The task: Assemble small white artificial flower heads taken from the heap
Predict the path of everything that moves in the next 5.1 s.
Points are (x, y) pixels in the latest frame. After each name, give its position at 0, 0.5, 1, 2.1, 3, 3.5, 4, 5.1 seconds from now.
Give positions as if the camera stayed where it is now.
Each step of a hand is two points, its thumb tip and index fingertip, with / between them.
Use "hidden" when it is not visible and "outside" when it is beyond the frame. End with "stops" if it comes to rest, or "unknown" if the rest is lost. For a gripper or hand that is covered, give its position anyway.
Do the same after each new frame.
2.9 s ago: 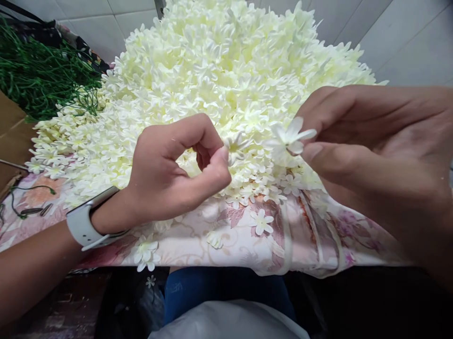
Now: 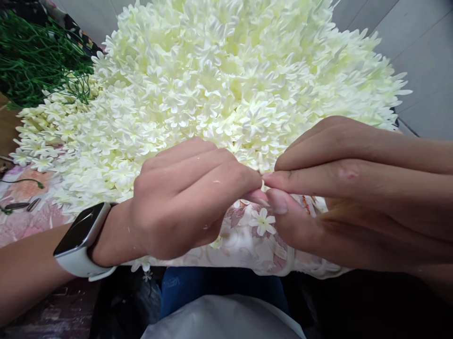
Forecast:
small stack of white fabric flowers: (263, 182) (261, 184) (261, 186) (261, 186) (256, 180) (256, 181) (259, 187) (247, 181)
left hand: (240, 178)/(255, 201) (251, 201)/(245, 203) (252, 206)/(240, 213) (246, 201)/(239, 209) (249, 208)/(227, 221) (255, 213)/(232, 221) (261, 214)/(229, 230) (236, 187)/(233, 197)

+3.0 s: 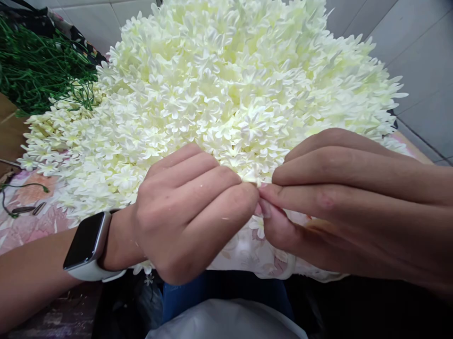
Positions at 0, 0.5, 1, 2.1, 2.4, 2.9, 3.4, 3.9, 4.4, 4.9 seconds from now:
small stack of white fabric flowers: (255, 184) (254, 185) (257, 191) (246, 185) (237, 161) (231, 137) (252, 141) (251, 166) (255, 174) (256, 179)
white fabric flower layer: hidden hidden hidden (275, 175) (285, 157) (275, 125) hidden hidden hidden hidden
left hand: (247, 212)/(227, 224) (253, 216)/(232, 224) (259, 217)/(229, 233) (235, 191)/(232, 200) (231, 169)/(223, 187) (224, 147)/(212, 168) (243, 158)/(232, 170) (238, 176)/(246, 183) (245, 181)/(248, 187) (246, 192)/(250, 198)
right hand: (257, 195)/(284, 225) (261, 205)/(296, 235) (252, 215)/(299, 240) (276, 164)/(313, 197) (283, 159)/(323, 181) (283, 134)/(298, 146) (273, 151)/(272, 157) (260, 171)/(252, 178) (262, 176)/(269, 187) (252, 182)/(268, 192)

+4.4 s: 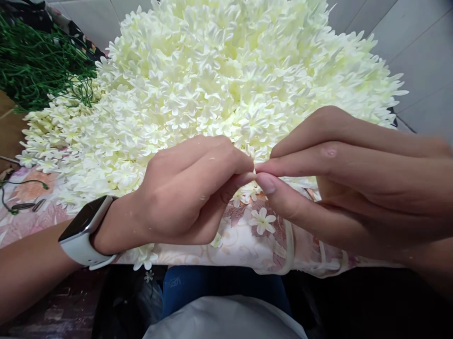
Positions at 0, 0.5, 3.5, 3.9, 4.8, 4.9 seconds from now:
small stack of white fabric flowers: (255, 169) (256, 175) hidden (312, 87) (332, 98) (334, 101)
left hand: (245, 177)/(248, 183) (246, 187)/(250, 194) outside/(438, 142) (307, 108)/(305, 94) (294, 108)/(323, 110) (299, 115)/(324, 125)
right hand: (262, 172)/(268, 183) (251, 177)/(268, 187) unknown

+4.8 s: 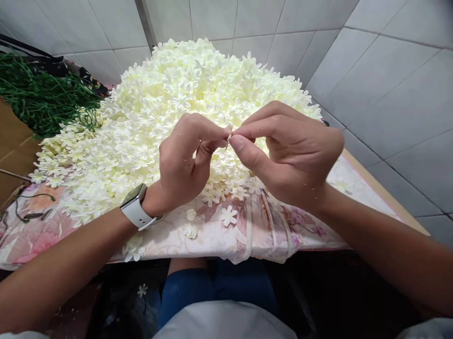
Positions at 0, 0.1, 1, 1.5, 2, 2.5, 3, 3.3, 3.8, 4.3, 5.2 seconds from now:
small stack of white fabric flowers: (229, 136) (229, 137) (231, 144) (228, 142) (229, 144) (232, 147) (228, 145) (230, 145) (240, 145) (228, 142) (207, 117)
left hand: (220, 139)/(226, 141) (222, 142)/(226, 149) (221, 148)/(223, 163) (222, 141)/(220, 162) (265, 169)/(245, 152) (285, 186)/(265, 173) (219, 140)/(218, 164) (229, 148)/(225, 163) (235, 154)/(243, 144) (223, 145)/(232, 136) (215, 106)/(206, 127)
right hand: (233, 143)/(231, 153) (234, 145)/(231, 154) (234, 151)/(240, 164) (232, 151)/(236, 162) (225, 156)/(235, 166) (228, 155)/(240, 169) (220, 156)/(233, 166) (234, 151)/(241, 167) (239, 152)/(244, 171) (240, 147)/(245, 161) (248, 154)/(255, 163)

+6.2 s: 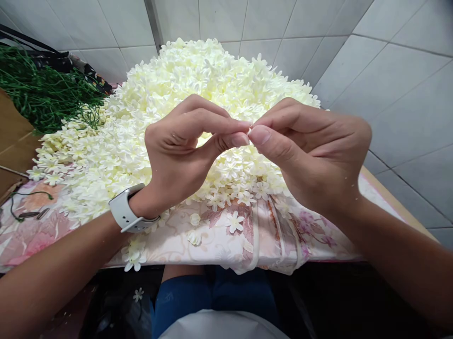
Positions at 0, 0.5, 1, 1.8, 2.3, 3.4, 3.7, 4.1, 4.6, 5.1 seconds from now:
small stack of white fabric flowers: (251, 131) (252, 134) (248, 135) (248, 136) (248, 139) (251, 146) (251, 138) (255, 136) (257, 139) (210, 109)
left hand: (255, 152)/(246, 137) (259, 150)/(259, 141) (275, 160)/(261, 137) (244, 138)/(249, 144) (237, 142)/(244, 150) (254, 149)/(248, 151) (256, 149)/(255, 141) (259, 152)/(257, 150) (253, 140)/(248, 146) (218, 107)/(203, 106)
right hand: (250, 138)/(248, 148) (254, 144)/(248, 146) (250, 146)/(248, 151) (249, 148)/(249, 149) (244, 153)/(253, 163) (245, 155)/(258, 162) (251, 149)/(261, 158) (245, 153)/(263, 158) (247, 146)/(266, 157) (258, 146)/(267, 155)

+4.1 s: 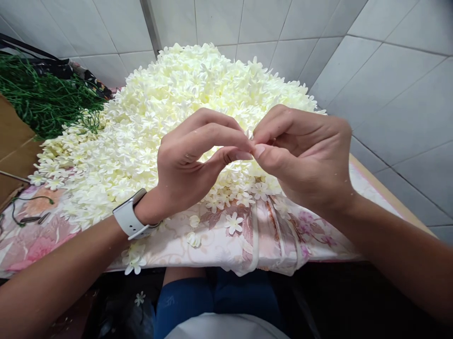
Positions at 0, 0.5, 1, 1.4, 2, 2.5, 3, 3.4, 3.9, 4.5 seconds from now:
small stack of white fabric flowers: (250, 139) (251, 142) (206, 113) (219, 114) (242, 138) (241, 142) (241, 145) (249, 145) (241, 144) (239, 146)
left hand: (254, 155)/(252, 153) (248, 143)/(244, 149) (214, 112)/(199, 111) (227, 122)/(215, 114) (248, 145)/(240, 136) (246, 142)/(246, 143) (240, 143)/(245, 150) (241, 149)/(249, 162) (253, 148)/(235, 152) (243, 148)/(235, 155)
right hand: (239, 157)/(258, 161) (243, 148)/(261, 159) (254, 148)/(263, 157) (249, 130)/(256, 143) (244, 139)/(244, 153) (243, 139)/(246, 153) (238, 145)/(250, 162) (244, 152)/(256, 167) (244, 147)/(252, 165) (233, 152)/(247, 166)

